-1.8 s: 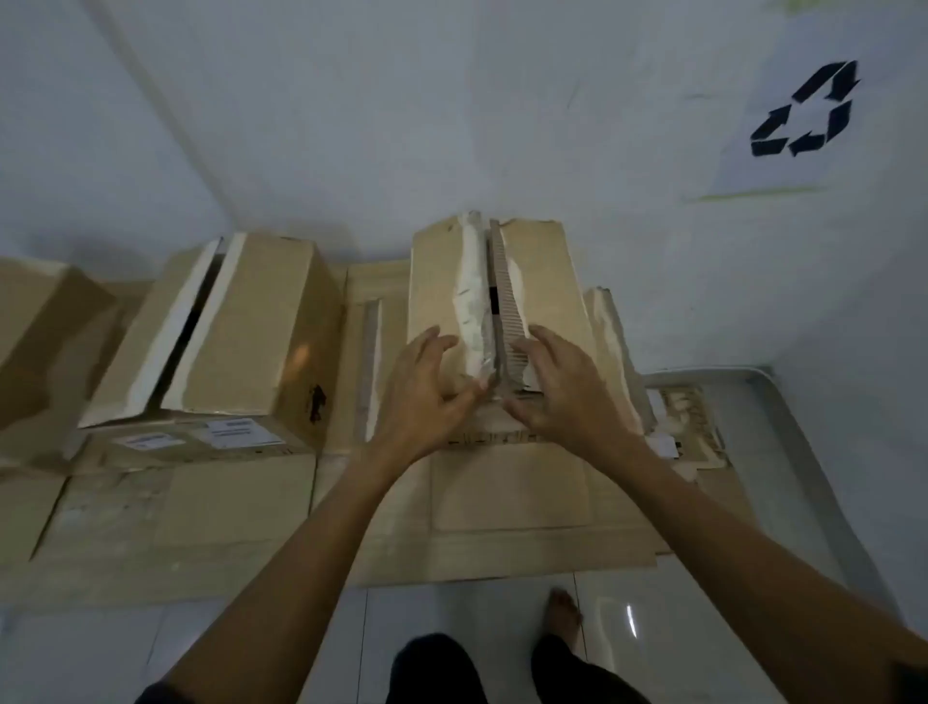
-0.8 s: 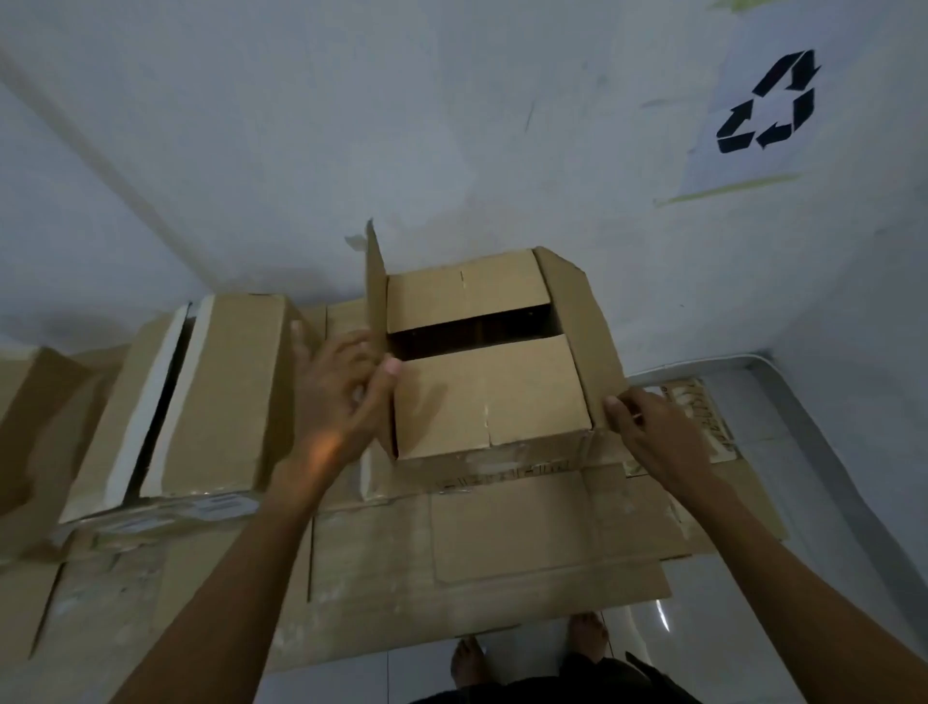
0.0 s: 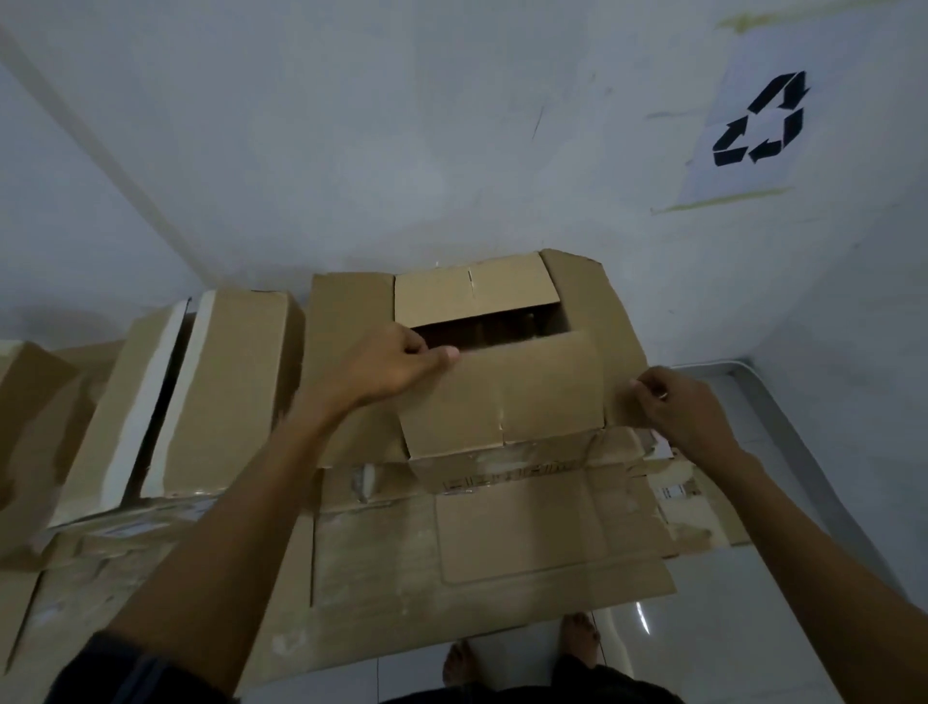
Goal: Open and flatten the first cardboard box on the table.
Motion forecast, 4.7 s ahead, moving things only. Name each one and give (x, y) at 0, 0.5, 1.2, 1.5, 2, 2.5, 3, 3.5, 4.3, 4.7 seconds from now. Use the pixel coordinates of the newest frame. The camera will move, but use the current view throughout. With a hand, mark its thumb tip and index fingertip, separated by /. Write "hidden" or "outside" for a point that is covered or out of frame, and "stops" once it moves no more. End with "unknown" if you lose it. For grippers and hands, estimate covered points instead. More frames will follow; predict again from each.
cardboard box with torn tape and white labels: (490, 375) (481, 384) (514, 348) (512, 349) (476, 212) (550, 436) (520, 493) (512, 470) (506, 458) (502, 455)
left hand: (458, 345)/(424, 374) (480, 560)/(485, 451) (540, 475)/(494, 437) (472, 420)/(461, 414) (301, 259)/(293, 288) (396, 518)/(393, 492) (401, 696)/(375, 680) (494, 485)/(436, 455) (448, 445)/(409, 412) (447, 442)/(413, 415)
right hand: (631, 382)/(638, 392) (576, 354)/(578, 350) (507, 219)/(506, 197) (510, 211)/(492, 184) (685, 25)/(663, 8) (740, 406)/(723, 400) (702, 543)/(669, 517) (559, 475)/(545, 429) (465, 455)/(457, 409) (470, 452)/(463, 412)

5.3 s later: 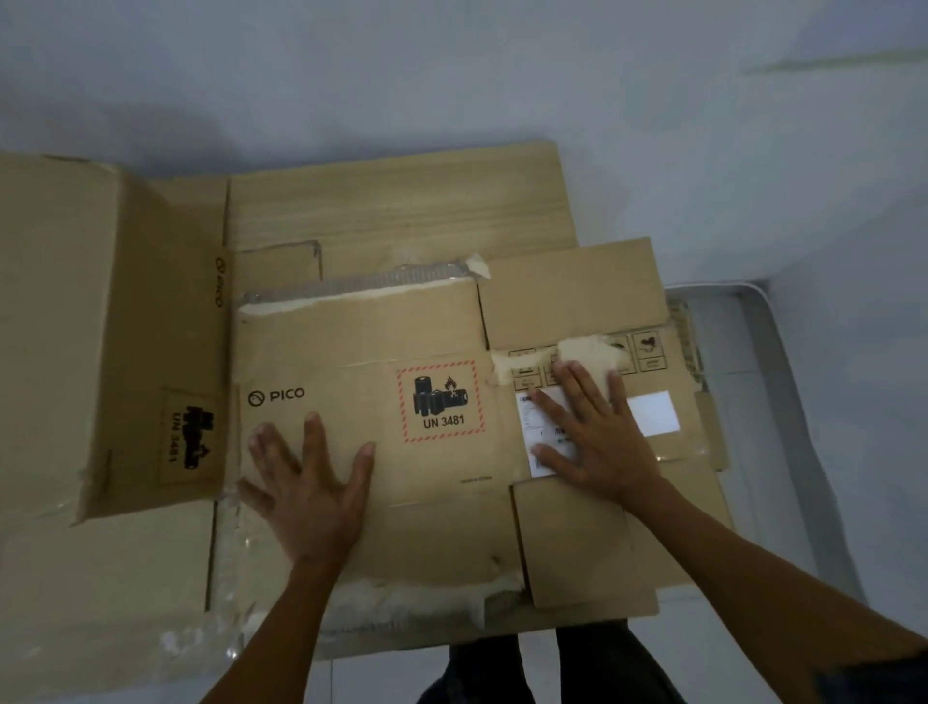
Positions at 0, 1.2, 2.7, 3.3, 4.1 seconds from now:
cardboard box with torn tape and white labels: (464, 435) (690, 473) (655, 415) (652, 389) (651, 390)
left hand: (366, 452)/(310, 416) (785, 497)/(660, 450) (674, 381)/(669, 360) (657, 417)/(652, 400) (640, 420)/(614, 413)
right hand: (537, 444)/(538, 383) outside (680, 482)/(677, 474) (687, 462)/(685, 450) (692, 463)/(685, 457)

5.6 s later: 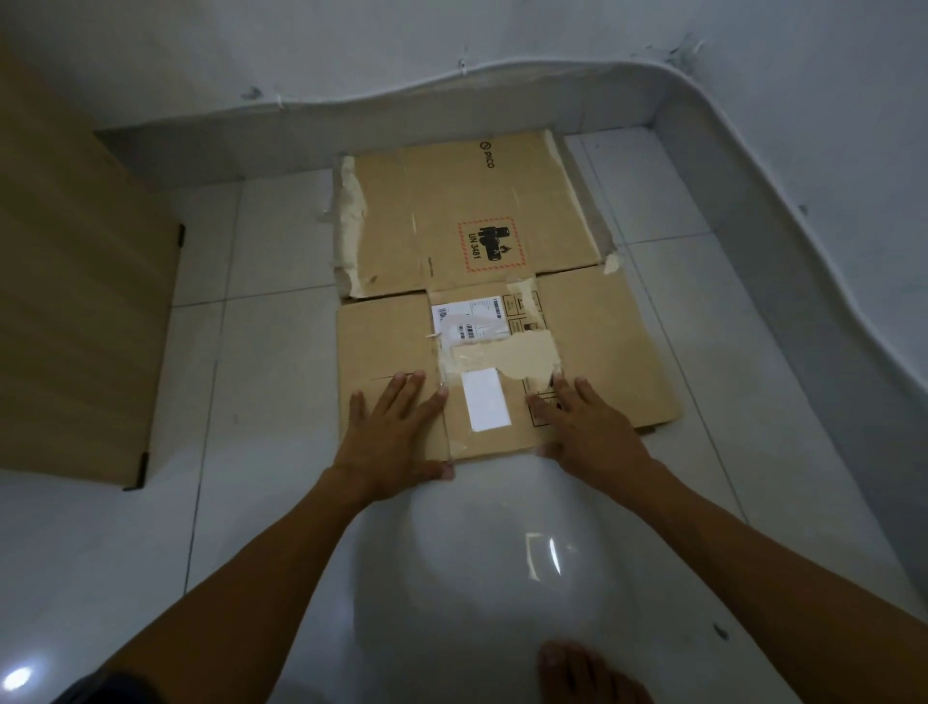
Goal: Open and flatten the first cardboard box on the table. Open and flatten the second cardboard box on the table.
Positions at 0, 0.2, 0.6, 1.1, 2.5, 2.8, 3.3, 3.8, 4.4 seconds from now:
left hand: (456, 470)/(440, 383) (454, 467)/(440, 382) (478, 385)/(414, 265) unknown
right hand: (540, 448)/(533, 389) (537, 444)/(528, 383) (528, 392)/(513, 322) unknown

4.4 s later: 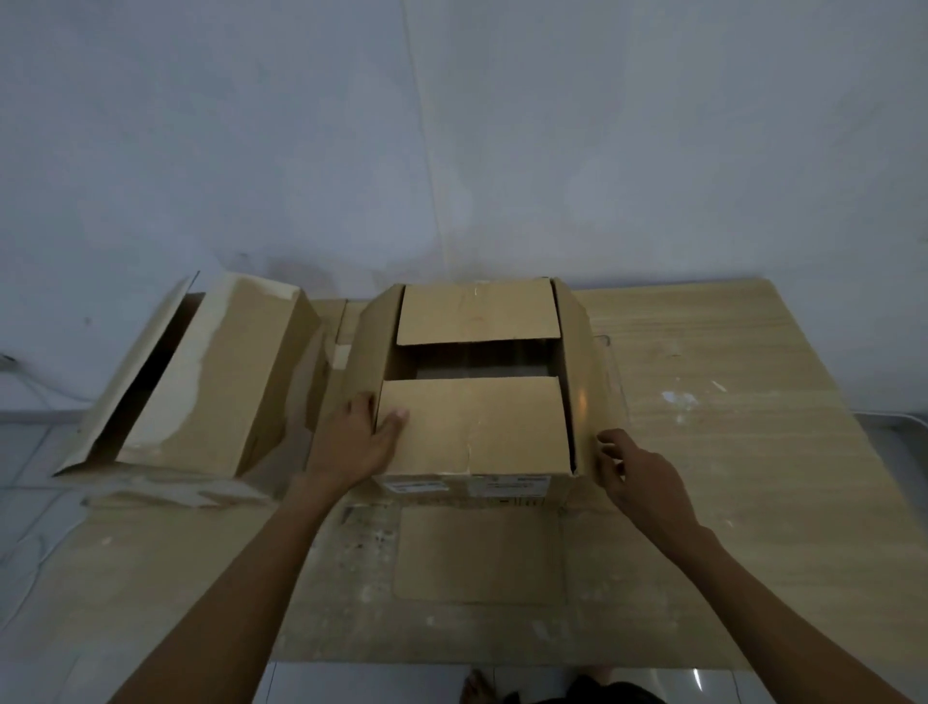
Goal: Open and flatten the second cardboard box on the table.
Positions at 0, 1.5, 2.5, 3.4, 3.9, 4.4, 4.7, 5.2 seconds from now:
cardboard box with white-edged flaps: (471, 392) (476, 400) (481, 382) (556, 219) (628, 466) (645, 543) (631, 523) (607, 488)
left hand: (405, 407)/(381, 407) (452, 539)/(456, 484) (451, 468)/(457, 448) (411, 242)/(391, 265) (462, 503)/(441, 515) (469, 662)/(423, 655) (532, 567)/(495, 532) (551, 503)/(512, 480)
right hand: (600, 459)/(598, 437) (516, 393)/(515, 383) (531, 238)/(532, 222) outside/(892, 93) outside/(925, 454) (879, 587)/(861, 552) (748, 562)/(733, 525) (643, 506)/(641, 463)

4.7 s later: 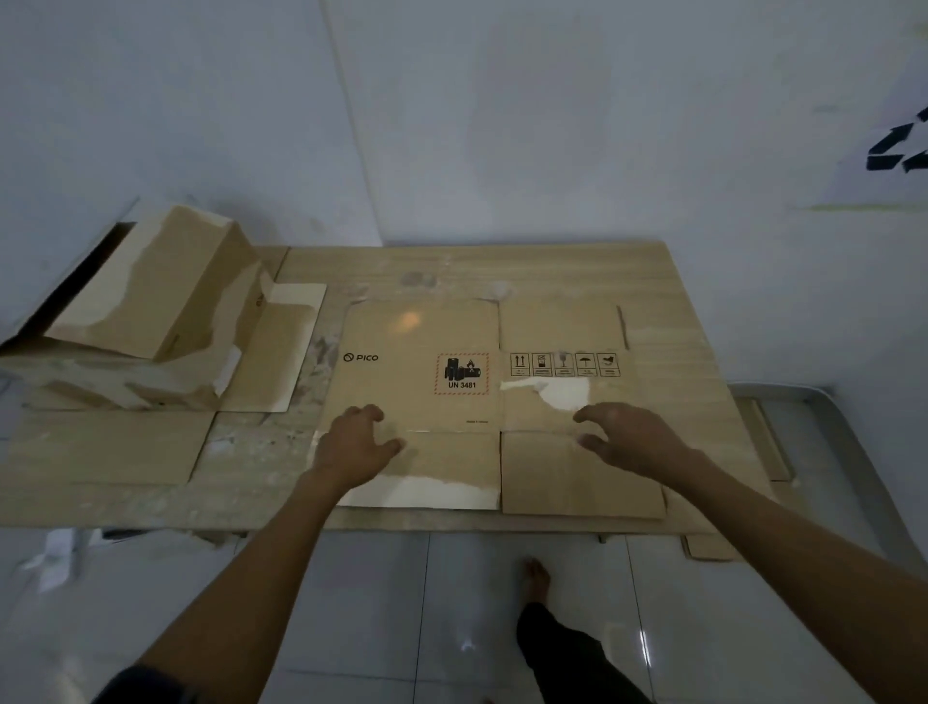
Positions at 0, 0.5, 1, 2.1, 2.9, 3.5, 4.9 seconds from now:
cardboard box with white-edged flaps: (493, 409) (493, 398) (490, 389) (479, 385) (601, 393) (915, 436) (814, 455)
left hand: (405, 439)/(381, 417) (444, 410)/(417, 395) (430, 374)/(400, 349) (396, 390)/(332, 365) (508, 323)/(447, 300) (797, 287)/(760, 247) (798, 393)/(782, 361)
right hand: (577, 434)/(575, 412) (522, 413)/(529, 383) (460, 384)/(463, 351) (586, 406)/(631, 401) (721, 482)/(727, 449) outside (811, 529)/(815, 522)

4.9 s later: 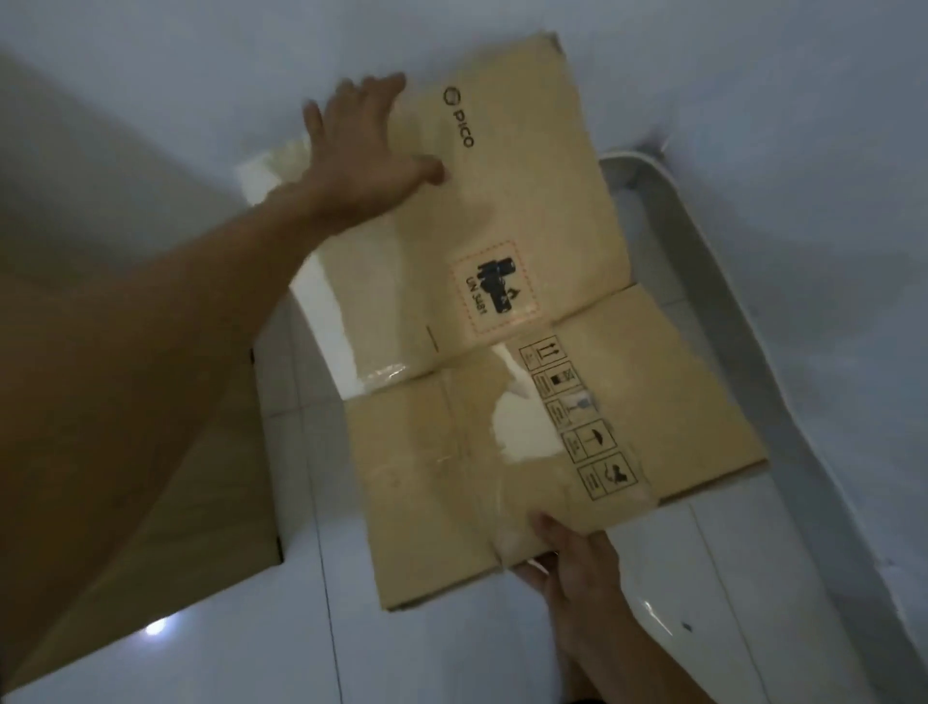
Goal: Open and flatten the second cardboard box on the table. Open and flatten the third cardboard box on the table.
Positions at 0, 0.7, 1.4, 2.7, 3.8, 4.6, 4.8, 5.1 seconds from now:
cardboard box with white-edged flaps: (493, 341) (499, 395) (501, 415) (501, 389) (365, 356) (365, 356) (365, 356) hidden
left hand: (446, 168)/(400, 81) (455, 418)/(451, 384) (511, 520)/(489, 448) (500, 534)/(490, 458) unknown
right hand: (525, 517)/(553, 479) (501, 487)/(517, 455) (516, 511)/(516, 544) (557, 516)/(528, 451) unknown

